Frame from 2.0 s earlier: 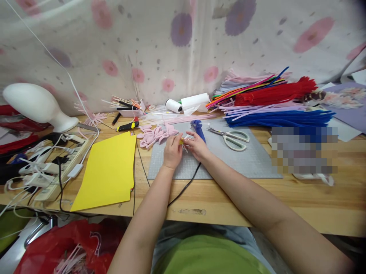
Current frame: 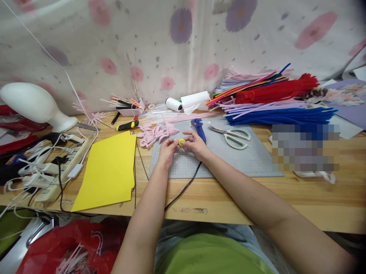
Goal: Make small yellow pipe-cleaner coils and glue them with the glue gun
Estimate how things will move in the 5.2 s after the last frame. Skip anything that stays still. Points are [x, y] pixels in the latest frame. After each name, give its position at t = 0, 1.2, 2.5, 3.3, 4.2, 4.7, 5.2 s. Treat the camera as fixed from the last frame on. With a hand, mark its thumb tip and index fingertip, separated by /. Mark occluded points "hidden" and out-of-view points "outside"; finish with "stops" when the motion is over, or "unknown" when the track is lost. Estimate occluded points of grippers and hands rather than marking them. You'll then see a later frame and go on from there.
left hand: [180, 140]/[175, 142] [184, 139]/[183, 141] [181, 140]/[182, 140] [181, 137]/[183, 140] [182, 138]/[182, 137] [177, 138]/[176, 137] [188, 139]/[185, 140]
right hand: [181, 143]/[184, 134] [182, 142]/[185, 135] [180, 141]/[181, 138] [183, 140]/[181, 136] [181, 140]/[187, 134] [189, 139]/[190, 141] [212, 142]/[214, 143]

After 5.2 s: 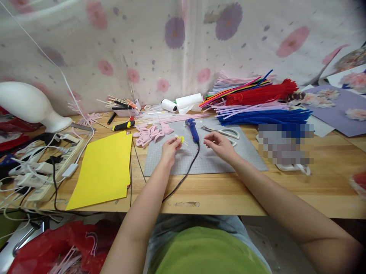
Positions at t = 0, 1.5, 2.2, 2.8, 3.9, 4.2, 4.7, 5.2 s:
left hand: [182, 138]/[179, 139] [183, 142]/[181, 143] [187, 143]/[183, 143] [180, 138]/[177, 140] [186, 140]/[183, 142] stops
right hand: [204, 140]/[206, 142] [189, 137]/[192, 131] [188, 138]/[191, 132] [192, 136]/[195, 132] [187, 135]/[190, 131] [188, 134]/[192, 132] [192, 138]/[192, 132] [188, 136]/[191, 131]

